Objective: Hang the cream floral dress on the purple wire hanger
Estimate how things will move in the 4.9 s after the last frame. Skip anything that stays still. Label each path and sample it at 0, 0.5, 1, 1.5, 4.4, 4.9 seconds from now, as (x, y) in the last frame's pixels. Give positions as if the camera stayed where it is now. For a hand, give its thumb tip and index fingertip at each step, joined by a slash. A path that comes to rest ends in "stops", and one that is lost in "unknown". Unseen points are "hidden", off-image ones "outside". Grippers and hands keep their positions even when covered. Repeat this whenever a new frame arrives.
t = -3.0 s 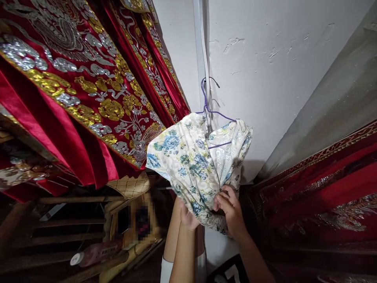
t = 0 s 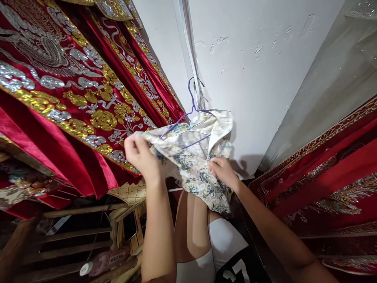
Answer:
cream floral dress: (197, 159) (219, 172) (230, 198) (225, 181) (176, 213) (197, 149)
purple wire hanger: (194, 122) (188, 123) (197, 122) (197, 122) (170, 178) (201, 104)
left hand: (143, 138)/(149, 140) (184, 186)/(187, 189) (231, 208)/(229, 187) (205, 204)/(201, 209) (196, 157)/(195, 149) unknown
right hand: (208, 162)/(211, 170) (217, 204)/(219, 214) unknown

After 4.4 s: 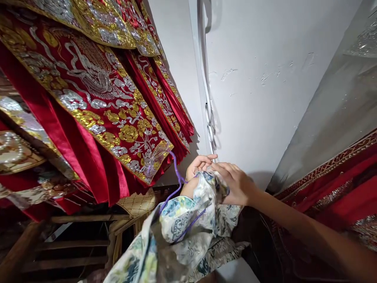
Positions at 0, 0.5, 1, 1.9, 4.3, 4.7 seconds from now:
cream floral dress: (186, 232) (207, 165) (216, 175) (218, 171) (230, 235) (259, 224)
purple wire hanger: (181, 193) (212, 124) (216, 135) (214, 136) (210, 139) (210, 139)
right hand: (218, 196)/(212, 167) (234, 153)/(236, 132) (227, 210)/(230, 211) (225, 214)/(225, 227) (225, 207)/(221, 220) unknown

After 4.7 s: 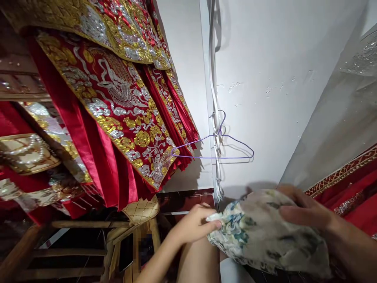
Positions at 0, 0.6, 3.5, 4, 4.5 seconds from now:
cream floral dress: (268, 232) (223, 197) (217, 184) (221, 195) (216, 192)
purple wire hanger: (217, 145) (217, 145) (215, 130) (224, 140) (218, 144)
left hand: (223, 224)/(211, 233) (182, 192)/(186, 195) unknown

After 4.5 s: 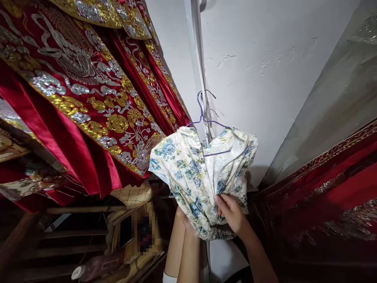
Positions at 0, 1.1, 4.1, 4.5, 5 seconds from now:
cream floral dress: (204, 178) (212, 162) (224, 245) (233, 207) (214, 178)
left hand: (201, 197)/(212, 192) (214, 209)/(204, 196) (209, 224)/(223, 242) (189, 209)/(191, 205) (170, 174)/(173, 173)
right hand: (214, 197)/(218, 211) (220, 199)/(226, 209) (217, 253)/(221, 247) (229, 185)/(225, 187) (234, 151)/(227, 150)

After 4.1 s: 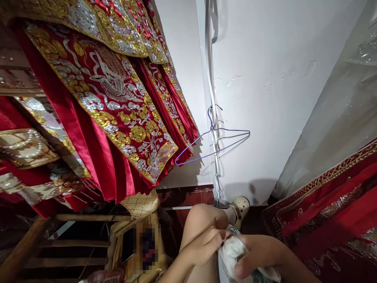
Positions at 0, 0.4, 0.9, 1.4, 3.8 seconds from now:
cream floral dress: (239, 258) (245, 218) (224, 187) (229, 186) (224, 178)
purple wire hanger: (213, 138) (213, 138) (213, 138) (227, 141) (178, 132)
left hand: (222, 234)/(236, 256) (198, 219)/(200, 214) (179, 181)/(182, 180) (191, 158)/(194, 154) (186, 142)/(189, 151)
right hand: (232, 266)/(235, 261) (241, 194)/(237, 196) (243, 160)/(236, 159) (251, 165)/(251, 166) (240, 159)/(206, 147)

